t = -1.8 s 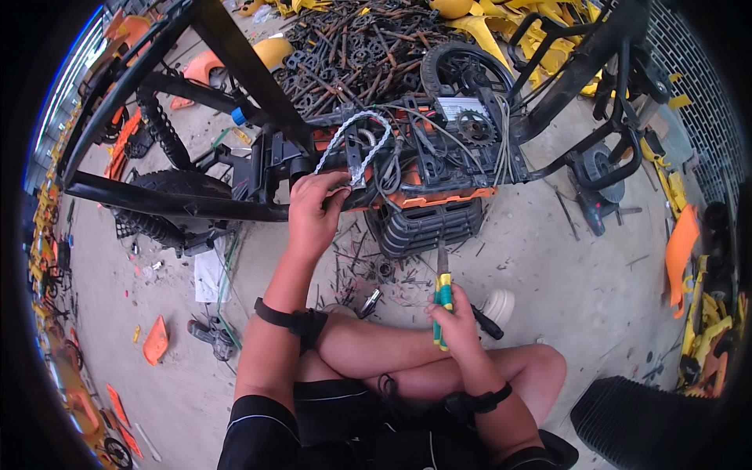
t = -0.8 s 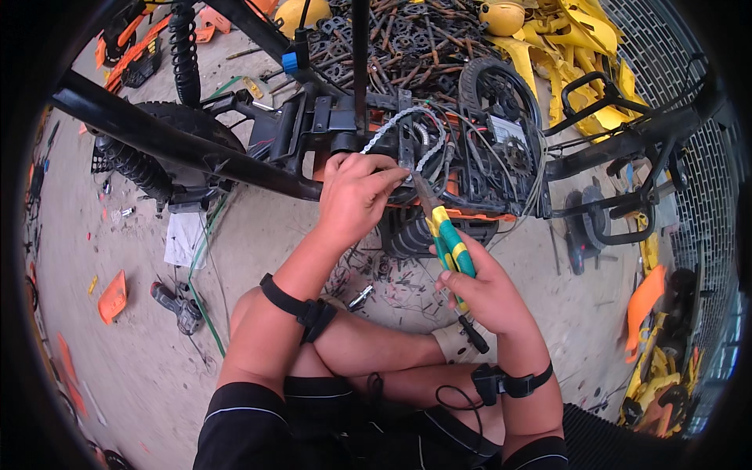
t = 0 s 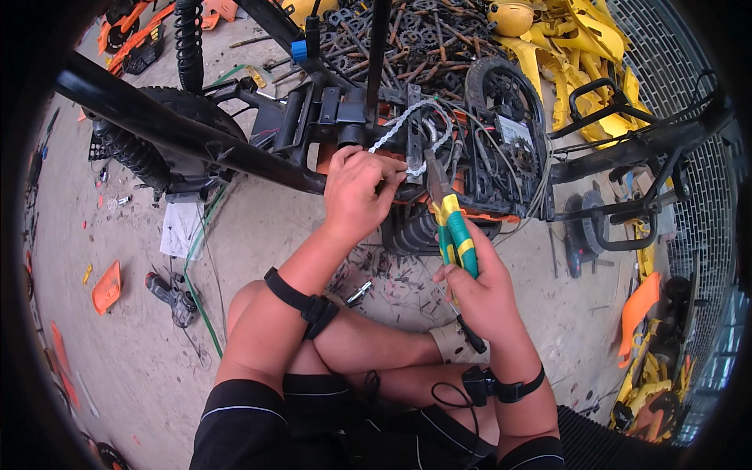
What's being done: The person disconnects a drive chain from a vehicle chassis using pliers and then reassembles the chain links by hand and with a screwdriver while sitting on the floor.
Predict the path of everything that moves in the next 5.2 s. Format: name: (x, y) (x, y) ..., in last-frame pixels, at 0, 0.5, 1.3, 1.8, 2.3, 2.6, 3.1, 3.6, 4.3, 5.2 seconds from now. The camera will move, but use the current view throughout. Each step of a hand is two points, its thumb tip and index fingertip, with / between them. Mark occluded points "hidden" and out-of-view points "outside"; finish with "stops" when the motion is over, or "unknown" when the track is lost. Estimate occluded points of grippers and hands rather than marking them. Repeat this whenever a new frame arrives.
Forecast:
green and yellow pliers: (449, 219) (450, 216) (442, 222) (453, 208) (451, 299) (454, 303) (446, 218) (460, 198) (463, 181) (431, 195)
left hand: (398, 176)/(386, 180) (400, 175)/(383, 179) (399, 176)/(382, 181) (394, 174)/(377, 179) (396, 180)/(388, 175) (397, 181)/(397, 163) (394, 177)/(392, 161) (395, 183)/(389, 161) (395, 182)/(385, 150) (395, 182)/(389, 153)
right hand: (452, 270)/(454, 219) (455, 273)/(460, 219) (449, 273)/(446, 231) (445, 267)/(449, 220) (445, 339)/(442, 308) (445, 352)/(446, 312) (453, 271)/(474, 212) (459, 254)/(488, 194) (450, 237)/(483, 175) (444, 249)/(462, 191)

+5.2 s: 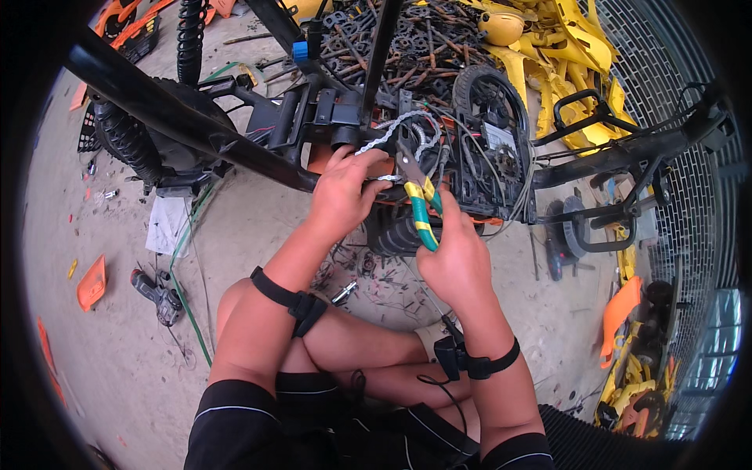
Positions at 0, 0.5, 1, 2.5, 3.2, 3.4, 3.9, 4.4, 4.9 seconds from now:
green and yellow pliers: (419, 196) (421, 194) (420, 194) (444, 181) (468, 182) (430, 199) (448, 186) (427, 199) (431, 190)
left hand: (385, 183)/(381, 154) (387, 185)/(382, 154) (388, 183)/(381, 149) (389, 186)/(385, 150) (386, 186)/(383, 150) (390, 184)/(387, 150) (383, 183)/(388, 180) stops
right hand: (431, 248)/(450, 193) (430, 246)/(451, 190) (428, 246)/(448, 189) (434, 238)/(432, 219) (452, 241)/(446, 205) (432, 250)/(428, 226) (434, 240)/(432, 218) (419, 244)/(421, 229) (432, 239)/(428, 225)

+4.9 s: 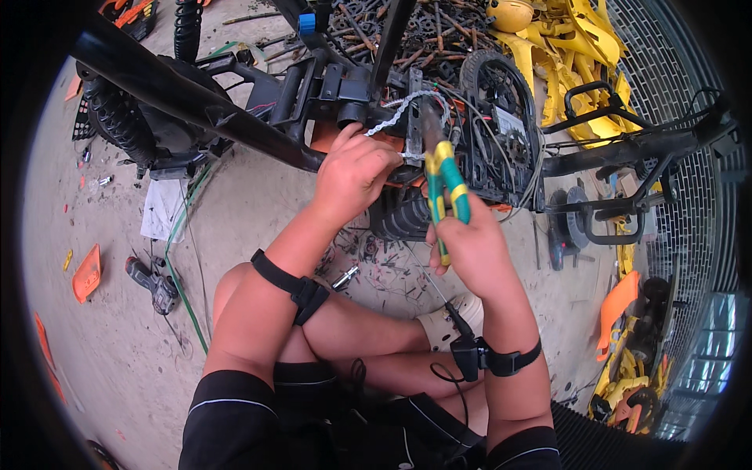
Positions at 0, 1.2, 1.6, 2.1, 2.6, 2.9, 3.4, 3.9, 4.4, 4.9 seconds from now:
silver drive chain: (414, 117) (419, 120) (404, 115) (450, 325) (456, 376) (455, 332) (478, 339) (445, 388) (445, 346) (440, 335)
green and yellow pliers: (442, 174) (407, 310) (391, 298) (397, 298) stops
left hand: (388, 167)/(395, 163) (389, 160)/(385, 155) (378, 145)/(376, 134) (443, 315)/(446, 302) (459, 349)/(462, 348) (447, 340)/(439, 328) (475, 324)/(464, 327) (448, 353)/(447, 362) (434, 357)/(439, 342) (427, 336)/(437, 326)
right hand: (442, 225)/(438, 210) (422, 344)/(431, 328) (409, 328)/(419, 314) (445, 334)/(455, 311) (471, 358)/(463, 337) (480, 319)/(472, 306) (449, 312)/(449, 303) (460, 363)/(456, 345) (448, 351)/(448, 337) (444, 339)/(445, 329)

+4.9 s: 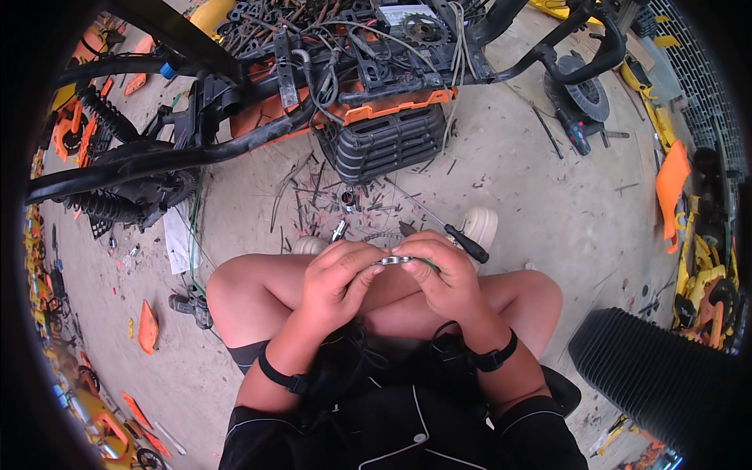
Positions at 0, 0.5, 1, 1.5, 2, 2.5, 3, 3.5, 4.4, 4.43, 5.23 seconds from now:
silver drive chain: (394, 261) (398, 264) (394, 270) (388, 259) (393, 250) (350, 234) (344, 229) (361, 254) (380, 240) (381, 240) (396, 240)
green and yellow pliers: (409, 233) (409, 233) (409, 233) (409, 233) (412, 240) (415, 247) (415, 238) (426, 190) (418, 212) (419, 212) (441, 195)
left hand: (379, 267)/(381, 252) (383, 265)/(387, 254) (380, 266)/(384, 259) (386, 265)/(386, 255) (390, 260)/(388, 248) (358, 233)/(354, 232) (346, 220)/(341, 219) (338, 213)/(343, 219) (385, 238)/(382, 229) (386, 238)/(383, 229) (401, 253)/(408, 212)
right hand: (403, 265)/(399, 252) (398, 265)/(405, 251) (398, 271)/(405, 257) (400, 261)/(407, 245) (408, 252)/(406, 237) (423, 266)/(429, 248) (427, 256)/(429, 238) (423, 251)/(424, 197) (394, 244)/(400, 213) (394, 244)/(401, 215) (411, 232)/(422, 203)

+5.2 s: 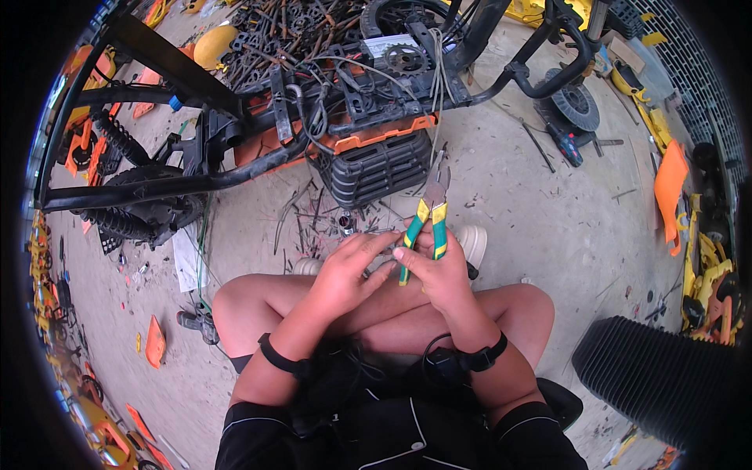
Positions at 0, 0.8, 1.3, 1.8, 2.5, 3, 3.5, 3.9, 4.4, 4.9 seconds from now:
silver drive chain: (383, 258) (394, 248) (390, 247) (374, 244) (359, 242) (364, 240) (362, 240) (359, 242) (352, 240) (332, 225)
green and yellow pliers: (429, 216) (434, 221) (435, 219) (440, 222) (415, 240) (412, 238) (403, 274) (422, 268) stops
long black-handled screwdriver: (469, 269) (469, 269) (469, 269) (469, 269) (469, 269) (469, 269) (469, 269) (432, 245) (429, 246) (424, 235)
left hand: (389, 271)/(393, 233) (383, 264)/(391, 235) (393, 259)/(387, 232) (372, 256)/(381, 239) (363, 249)/(374, 231) (366, 250)/(374, 228) (364, 250)/(373, 228) (357, 249)/(371, 228) (348, 245)/(358, 237) (329, 231)/(333, 220)
right hand: (397, 251)/(408, 224) (404, 251)/(414, 225) (407, 241)/(413, 221) (414, 242)/(417, 218) (407, 269)/(401, 242) (404, 267)/(401, 244) (413, 276)/(426, 259) (443, 261)/(451, 248) (441, 254)/(452, 247) (468, 256)/(473, 239)

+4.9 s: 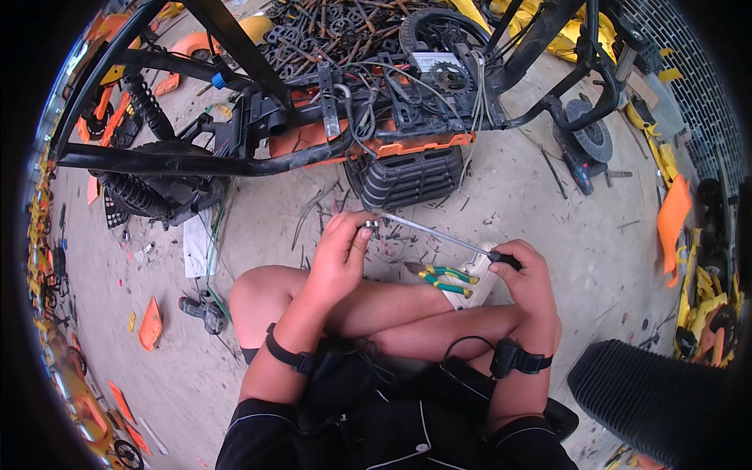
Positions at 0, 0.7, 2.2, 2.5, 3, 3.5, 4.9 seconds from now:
silver drive chain: (371, 226) (365, 238) (360, 252) (361, 251) (362, 237) (411, 268) (412, 270)
long black-handled screwdriver: (461, 243) (459, 251) (450, 272) (450, 274) (507, 191) (453, 211) (477, 201)
left hand: (368, 231)/(373, 220) (355, 242)/(367, 226) (342, 257)/(357, 246) (340, 255)/(357, 244) (362, 241)/(367, 230) (410, 273)/(415, 261) (411, 280)/(414, 267)
right hand: (491, 268)/(496, 253) (501, 272)/(501, 257) (486, 289)/(482, 282) (483, 291)/(478, 284) (489, 250)/(492, 250) (415, 275)/(415, 262) (428, 270)/(437, 265)

